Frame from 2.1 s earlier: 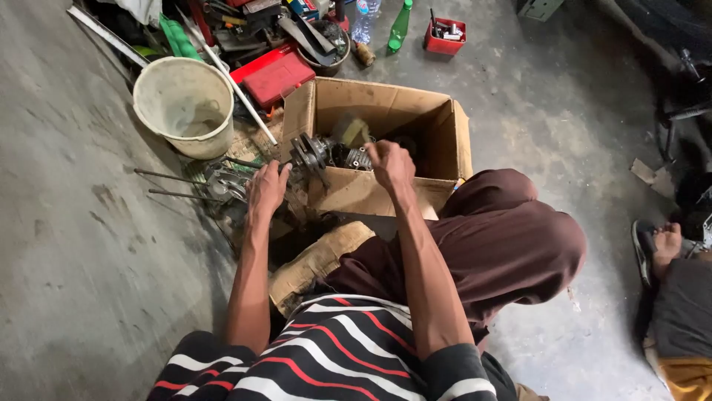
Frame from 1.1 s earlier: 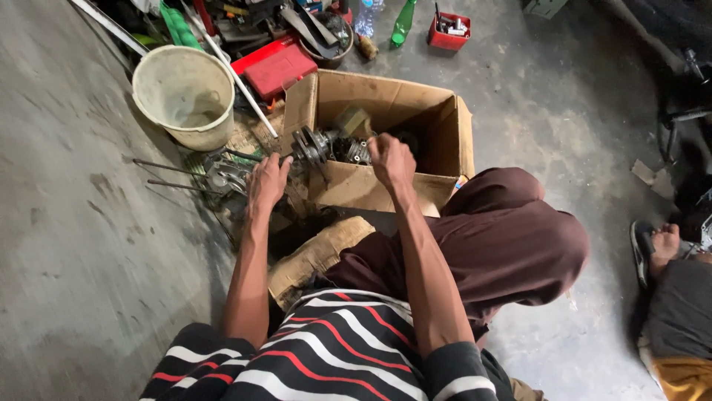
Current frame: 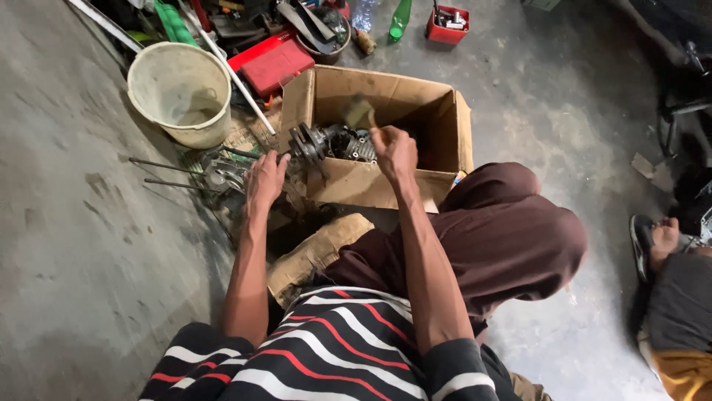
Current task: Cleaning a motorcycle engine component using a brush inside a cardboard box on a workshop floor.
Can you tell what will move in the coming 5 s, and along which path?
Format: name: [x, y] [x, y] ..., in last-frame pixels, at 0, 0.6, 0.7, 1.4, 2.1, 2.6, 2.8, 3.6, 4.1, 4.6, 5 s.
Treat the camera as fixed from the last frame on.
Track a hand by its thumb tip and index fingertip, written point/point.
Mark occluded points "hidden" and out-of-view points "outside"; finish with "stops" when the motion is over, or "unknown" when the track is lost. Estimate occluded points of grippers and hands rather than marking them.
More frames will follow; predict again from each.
wooden-handled paintbrush: [362, 113] [347, 130] [351, 128] [363, 116] [372, 122] [382, 118] [348, 133] [346, 136] [349, 132] [361, 127] [350, 130]
right hand: [367, 132]/[371, 134] [356, 140]/[362, 140] [364, 139]/[370, 140] [370, 133]/[374, 134] [381, 139]/[383, 140] [389, 132]/[391, 136] [361, 145]/[366, 143] [357, 146]/[362, 142] [364, 143]/[370, 143] [369, 137]/[377, 138] [363, 142]/[367, 141]

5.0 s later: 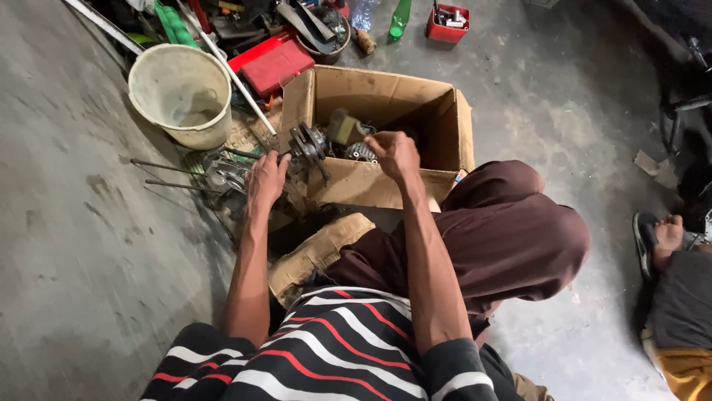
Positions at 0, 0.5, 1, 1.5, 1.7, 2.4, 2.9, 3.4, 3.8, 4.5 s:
wooden-handled paintbrush: [349, 129] [358, 119] [375, 111] [381, 112] [350, 111] [374, 111] [378, 113] [374, 112] [372, 114] [346, 131]
right hand: [362, 141]/[366, 140] [368, 133]/[372, 135] [379, 131]/[381, 133] [383, 132]/[386, 138] [357, 135]/[359, 130] [378, 132]/[377, 131] [382, 133]/[382, 133] [380, 132]/[382, 131] [377, 134]/[380, 131] [359, 141]/[366, 137]

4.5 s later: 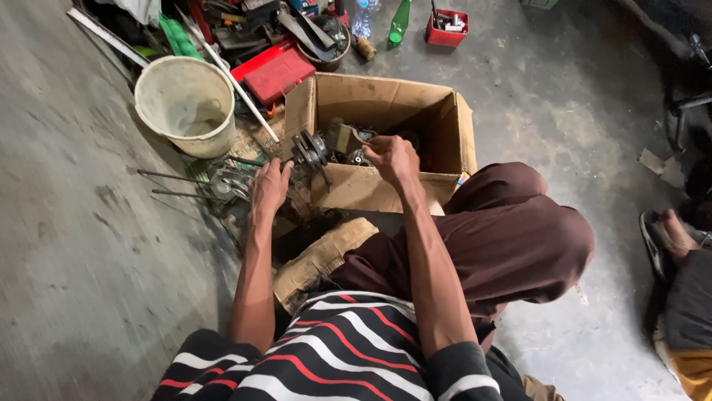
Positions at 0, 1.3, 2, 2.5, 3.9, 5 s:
wooden-handled paintbrush: [347, 137] [348, 142] [373, 125] [362, 126] [347, 138] [380, 117]
right hand: [360, 147]/[367, 143] [360, 153]/[363, 146] [381, 140]/[386, 133] [371, 140]/[377, 133] [360, 150]/[363, 143] [387, 135]/[390, 132]

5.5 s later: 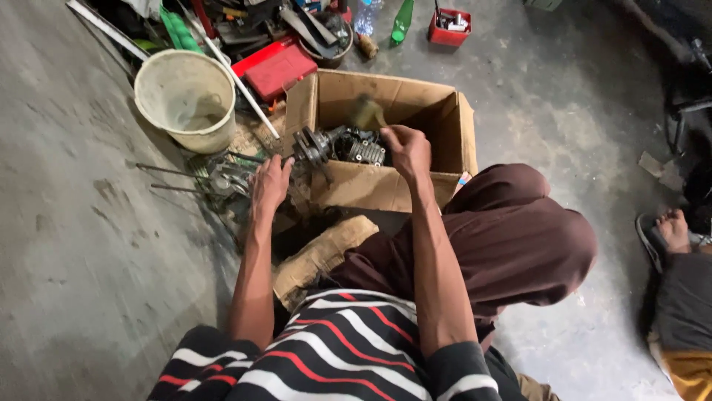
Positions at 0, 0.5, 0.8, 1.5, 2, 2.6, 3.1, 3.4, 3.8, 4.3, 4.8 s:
wooden-handled paintbrush: [369, 114] [362, 119] [383, 109] [342, 127] [345, 126] [366, 116] [365, 114] [374, 114] [366, 123] [368, 126] [386, 111]
right hand: [379, 126]/[383, 123] [368, 132]/[373, 130] [384, 129]/[387, 127] [354, 137]/[356, 135] [357, 139]/[361, 138] [374, 135]/[375, 133] [375, 132]/[375, 129] [376, 133]/[378, 130] [375, 137]/[380, 133] [375, 140]/[380, 135] [393, 127]/[395, 125]

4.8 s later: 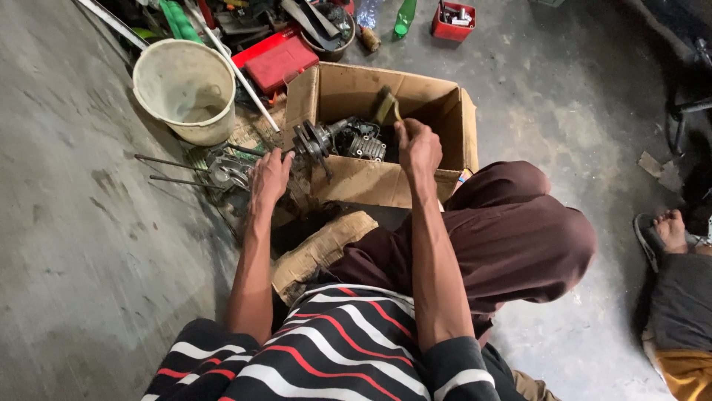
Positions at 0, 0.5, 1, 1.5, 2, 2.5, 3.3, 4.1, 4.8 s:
wooden-handled paintbrush: [388, 108] [380, 107] [375, 108] [359, 116] [344, 122] [347, 123] [353, 120] [377, 104] [361, 124]
right hand: [394, 125]/[397, 123] [385, 126]/[388, 124] [380, 123]/[384, 121] [367, 133]/[371, 126] [354, 136]/[356, 131] [358, 134]/[361, 130] [363, 131]/[365, 128] [387, 120]/[389, 118] [372, 134]/[375, 133]

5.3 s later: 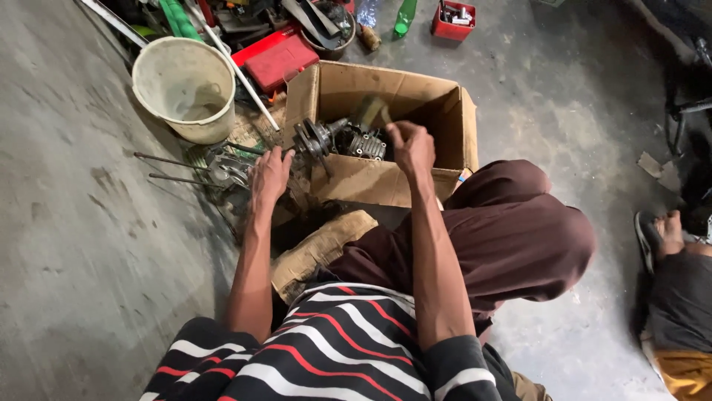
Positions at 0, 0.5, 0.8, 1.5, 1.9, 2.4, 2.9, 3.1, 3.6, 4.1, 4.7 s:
wooden-handled paintbrush: [376, 111] [392, 103] [359, 120] [366, 111] [375, 112] [362, 112] [353, 121] [394, 107] [393, 105] [393, 104] [355, 121]
right hand: [387, 126]/[388, 124] [399, 122]/[399, 120] [374, 131]/[377, 130] [374, 121]/[377, 116] [384, 121]/[387, 120] [374, 124]/[376, 121] [366, 132]/[368, 128] [397, 123]/[399, 125] [398, 123]/[402, 121] [397, 123]/[399, 121] [368, 130]/[370, 128]

